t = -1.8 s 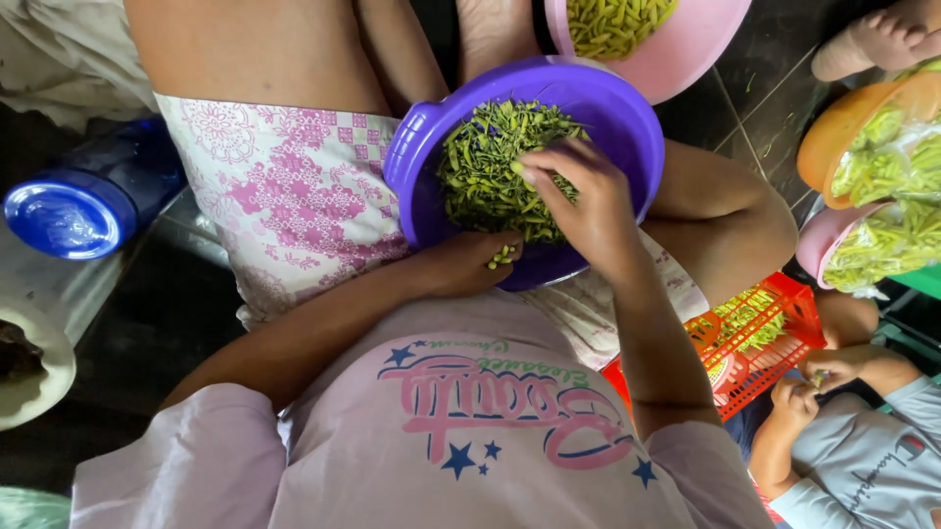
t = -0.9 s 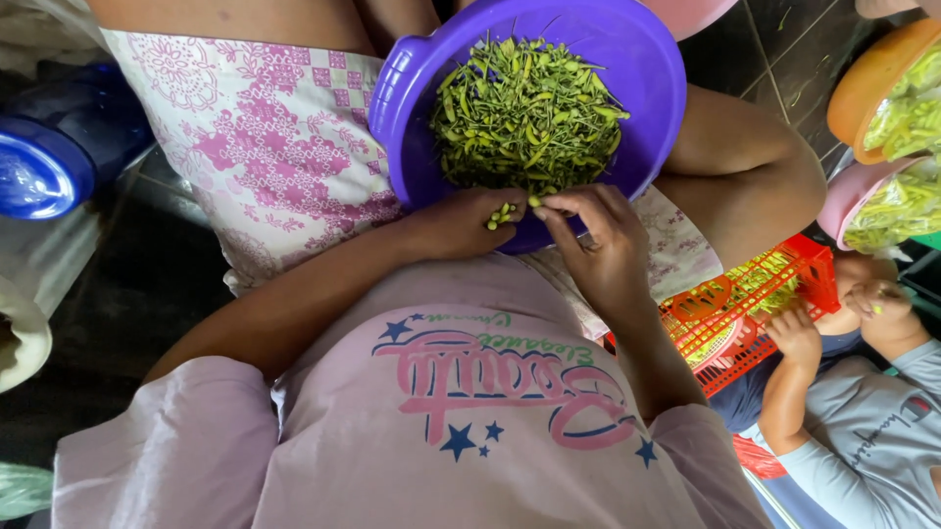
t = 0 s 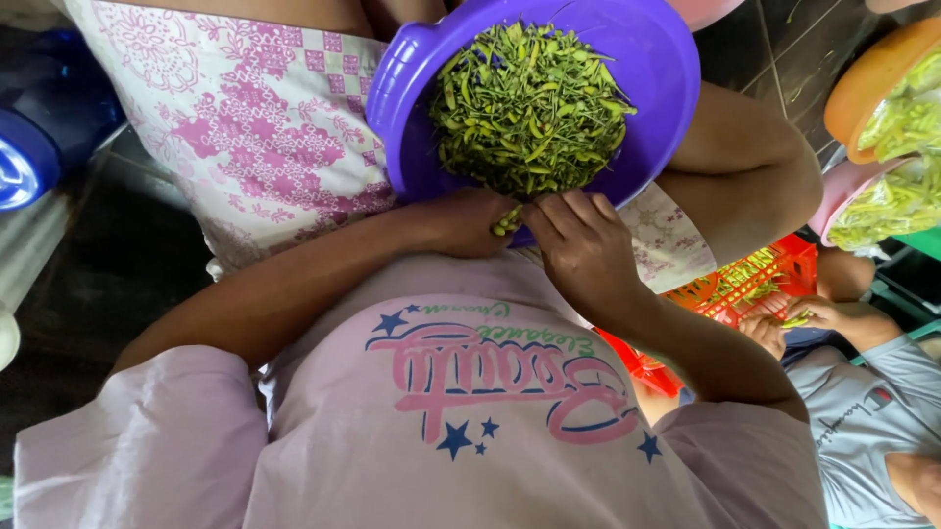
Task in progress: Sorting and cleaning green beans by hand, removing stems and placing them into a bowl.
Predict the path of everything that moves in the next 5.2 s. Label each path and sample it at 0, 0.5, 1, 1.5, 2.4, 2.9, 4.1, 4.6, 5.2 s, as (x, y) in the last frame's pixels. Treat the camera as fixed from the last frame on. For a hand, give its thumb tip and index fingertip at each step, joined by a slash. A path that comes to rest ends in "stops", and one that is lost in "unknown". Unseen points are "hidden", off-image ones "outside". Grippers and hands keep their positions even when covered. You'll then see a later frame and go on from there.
small bunch of green pods: (507, 222) (515, 229) (511, 219) (508, 221) (467, 203) (489, 207) (484, 219) (474, 210) (439, 171)
left hand: (510, 239)/(518, 218) (514, 248)/(527, 233) (511, 238)/(531, 211) (507, 233)/(530, 210) (481, 228)/(497, 200) (500, 228)/(512, 220) (495, 229)/(510, 204) (486, 226)/(507, 197) (448, 218)/(461, 201)
right hand: (530, 207)/(524, 215) (544, 215)/(538, 210) (536, 233)/(535, 227) (552, 232)/(560, 219) (520, 223)/(519, 206) (539, 224)/(544, 226) (535, 225)/(522, 214) (515, 228)/(518, 209) (510, 205)/(491, 174)

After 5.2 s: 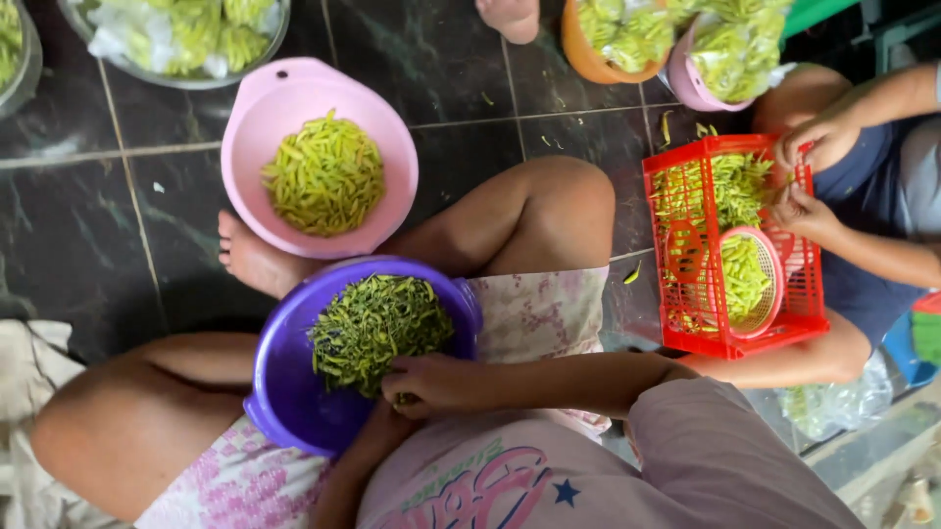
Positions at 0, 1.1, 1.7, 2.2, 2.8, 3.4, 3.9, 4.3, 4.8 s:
small bunch of green pods: (401, 398) (398, 407) hidden hidden (428, 288) hidden hidden hidden hidden
left hand: (431, 417)/(435, 395) (413, 414)/(411, 409) (425, 403)/(422, 393) (424, 397)/(433, 377) (429, 406)/(430, 388) (450, 428)/(452, 418) (436, 401)/(433, 376) (436, 403)/(440, 391) (443, 409)/(443, 407)
right hand: (398, 407)/(378, 401) (389, 381)/(378, 405) (398, 414)/(381, 394) (403, 398)/(391, 397) (409, 315)/(401, 289) (415, 348)/(404, 350) (440, 376)/(422, 374) (426, 378)/(430, 374) (422, 386)/(428, 390)

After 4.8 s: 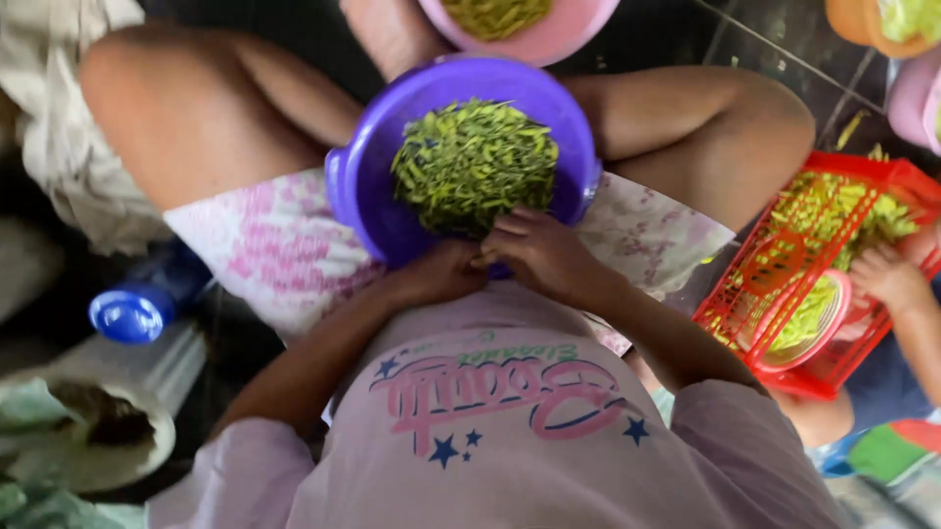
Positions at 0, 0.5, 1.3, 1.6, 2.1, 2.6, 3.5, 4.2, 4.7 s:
few light green pods: hidden hidden hidden hidden hidden (417, 250) (400, 253) (494, 213) (614, 24)
left hand: (477, 281)/(476, 279) (489, 280)/(511, 265) (462, 273)/(446, 270) (462, 256)/(452, 257) (415, 263)/(419, 258) (415, 262)/(415, 266) (403, 277)/(401, 274) (449, 261)/(432, 260) (448, 268)/(430, 266)
right hand: (490, 254)/(492, 260) (495, 203)/(493, 182) (500, 199)/(499, 174) (476, 235)/(456, 226) (458, 243)/(449, 239) (460, 245)/(452, 240) (428, 265)/(422, 250) (500, 225)/(493, 212) (619, 41)/(618, 6)

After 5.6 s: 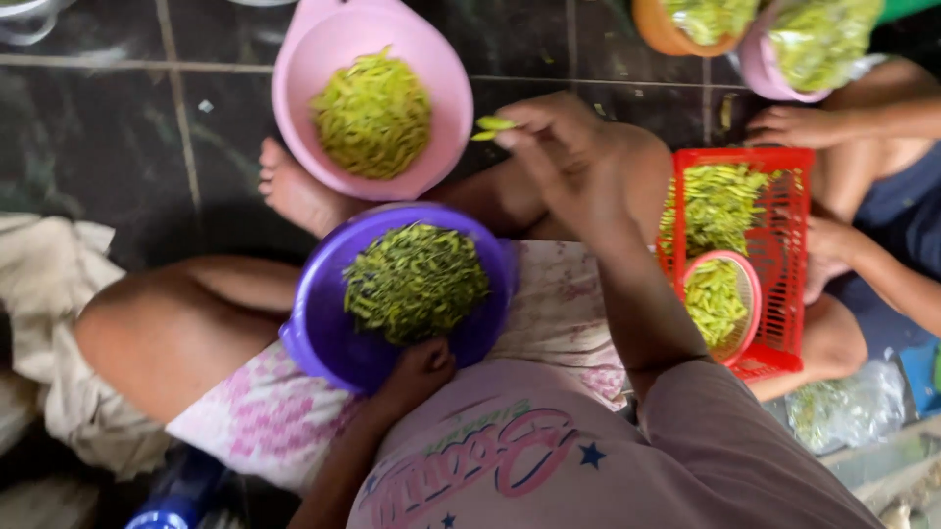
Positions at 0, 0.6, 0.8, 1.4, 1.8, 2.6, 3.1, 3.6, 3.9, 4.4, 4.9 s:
light green pod: hidden hidden hidden hidden hidden (442, 325) (448, 337) (450, 347) (461, 339) stops
left hand: (450, 366)/(431, 370) (462, 358)/(447, 363) (465, 358)/(452, 363) (470, 354)/(461, 359) (468, 351)/(460, 358) (471, 344)/(472, 348) (473, 344)/(463, 363) (473, 349)/(460, 370) (474, 351)/(455, 370) (465, 349)/(453, 363) (465, 346)/(458, 356)
right hand: (508, 140)/(508, 117) (434, 232)/(422, 219) (442, 280)/(421, 239) (429, 306)/(400, 281) (420, 268)/(406, 242) (457, 316)/(448, 315) (435, 338)/(437, 333) (442, 347)/(437, 344) (458, 335)/(455, 331) (435, 263)/(435, 253) (453, 296)/(443, 289)

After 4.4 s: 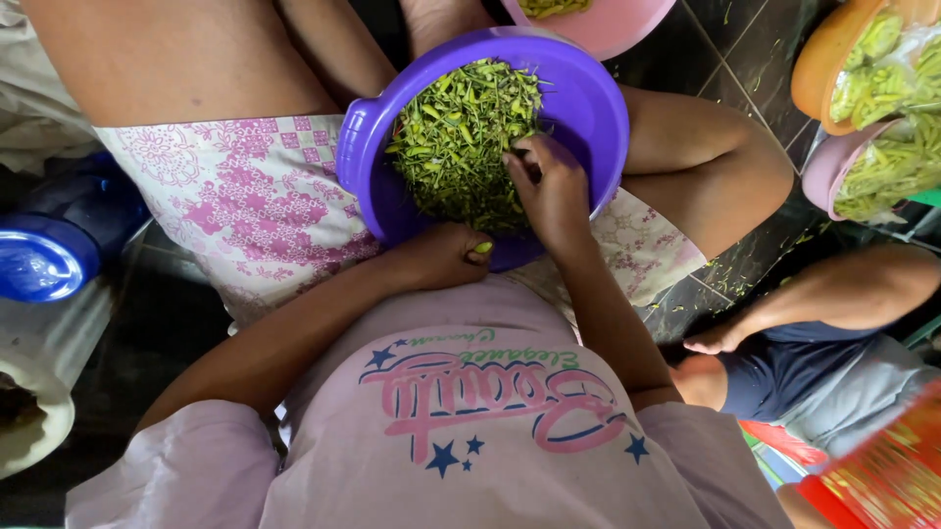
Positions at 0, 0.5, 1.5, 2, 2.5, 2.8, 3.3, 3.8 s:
right hand: (507, 157)/(515, 146) (528, 210)/(522, 195) (511, 237)/(506, 232) (506, 251)/(498, 241) (533, 211)/(528, 189) (509, 214)/(511, 206) (503, 250)/(496, 245) (501, 259)/(504, 262)

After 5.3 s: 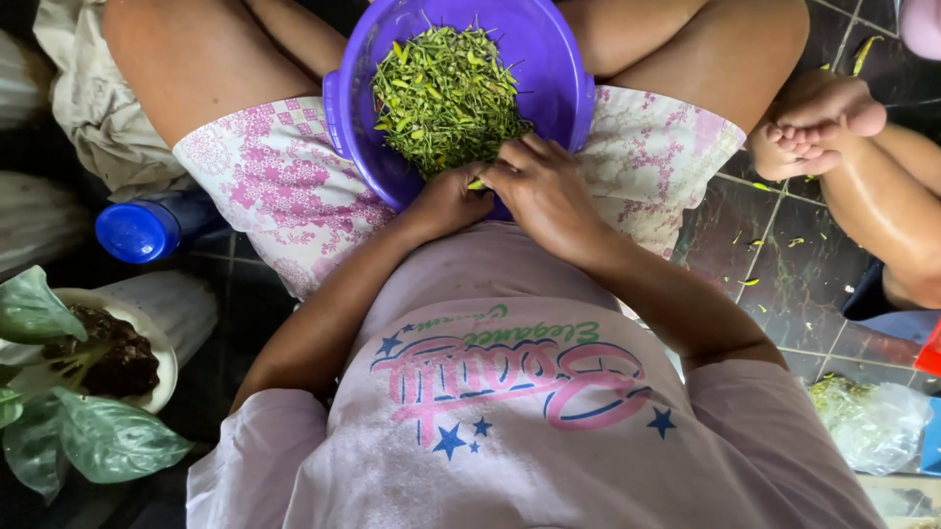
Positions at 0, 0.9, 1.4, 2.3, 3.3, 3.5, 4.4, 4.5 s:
light green pod: (476, 184) (436, 183) (441, 176) (420, 160) hidden hidden hidden hidden
left hand: (493, 199)/(495, 188) (463, 189)/(462, 189) (465, 184)/(439, 192) (441, 168)/(422, 177) (446, 169)/(447, 169) (446, 169)/(444, 173) (435, 163)/(443, 148) (443, 167)/(451, 149)
right hand: (488, 171)/(496, 184) (467, 159)/(466, 159) (726, 168)/(727, 153) (731, 161)/(735, 157) (445, 152)/(446, 143) (448, 151)/(450, 146) (454, 136)/(441, 146) (455, 136)/(442, 150)

